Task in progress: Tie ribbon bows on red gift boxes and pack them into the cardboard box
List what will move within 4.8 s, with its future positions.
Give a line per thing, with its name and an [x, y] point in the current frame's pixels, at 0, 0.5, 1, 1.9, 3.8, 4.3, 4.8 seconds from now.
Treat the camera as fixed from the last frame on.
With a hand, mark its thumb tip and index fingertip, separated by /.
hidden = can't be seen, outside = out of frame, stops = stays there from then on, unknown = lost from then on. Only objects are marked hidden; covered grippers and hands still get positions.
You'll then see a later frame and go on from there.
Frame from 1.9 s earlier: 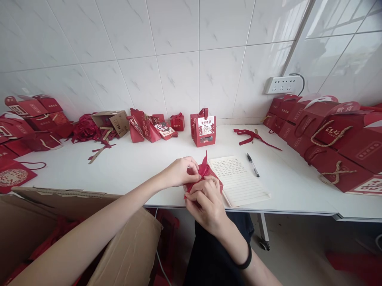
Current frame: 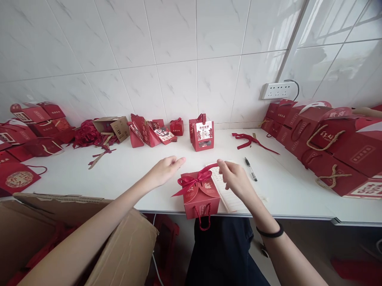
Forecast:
red gift box with ribbon bow: [200, 195] [201, 194] [200, 193] [202, 193] hidden outside outside
left hand: [186, 159]/[180, 172] [188, 175]/[183, 182] [187, 178]/[186, 189] [191, 180]/[185, 168] unknown
right hand: [218, 158]/[221, 174] [211, 176]/[217, 184] [209, 172]/[213, 182] [260, 187]/[248, 186] unknown

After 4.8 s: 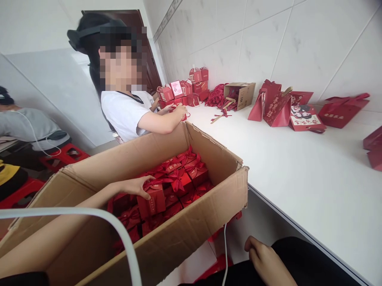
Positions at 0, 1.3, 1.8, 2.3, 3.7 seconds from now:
left hand: [150, 198]/[156, 179] [166, 192]/[167, 180] unknown

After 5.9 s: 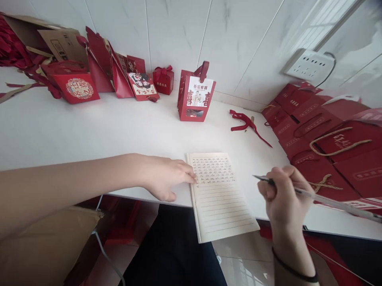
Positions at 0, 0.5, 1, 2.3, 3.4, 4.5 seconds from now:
red gift box with ribbon bow: [75, 83] [75, 83] [75, 83] [74, 92] [161, 127] [165, 138]
black and clear pen: [313, 196] [242, 140] [227, 146] stops
left hand: [173, 197]/[196, 183] [177, 201]/[196, 178] [115, 119]/[120, 109] [63, 89]/[63, 83] [147, 114]/[151, 106] [148, 121]/[135, 128]
right hand: [269, 167]/[280, 188] [236, 126]/[236, 128] [237, 135]/[235, 127] [235, 137]/[231, 136] [235, 137]/[229, 136] [234, 137]/[229, 137]

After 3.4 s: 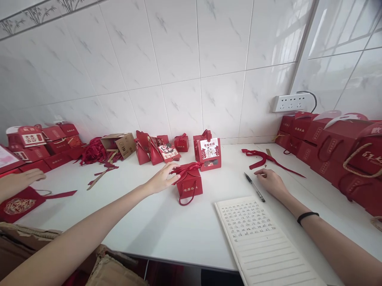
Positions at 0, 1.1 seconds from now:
red gift box with ribbon bow: [189, 180] [194, 190]
left hand: [179, 175]/[180, 168] [181, 181]/[172, 188]

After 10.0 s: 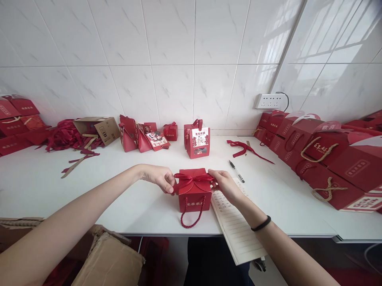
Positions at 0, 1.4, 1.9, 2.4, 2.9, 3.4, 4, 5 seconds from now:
left hand: [174, 196]/[167, 192] [182, 174]/[180, 175] [181, 167]/[179, 170] [181, 173]/[179, 175] [182, 173]/[181, 173] [183, 175]/[182, 173] [183, 176]/[183, 175] [183, 173]/[184, 170]
right hand: [207, 169]/[213, 183] [205, 176]/[205, 177] [203, 178]/[205, 180] [207, 175]/[204, 177] [209, 179]/[205, 176] [209, 170]/[205, 173] [213, 179]/[207, 173] [192, 172]/[189, 171]

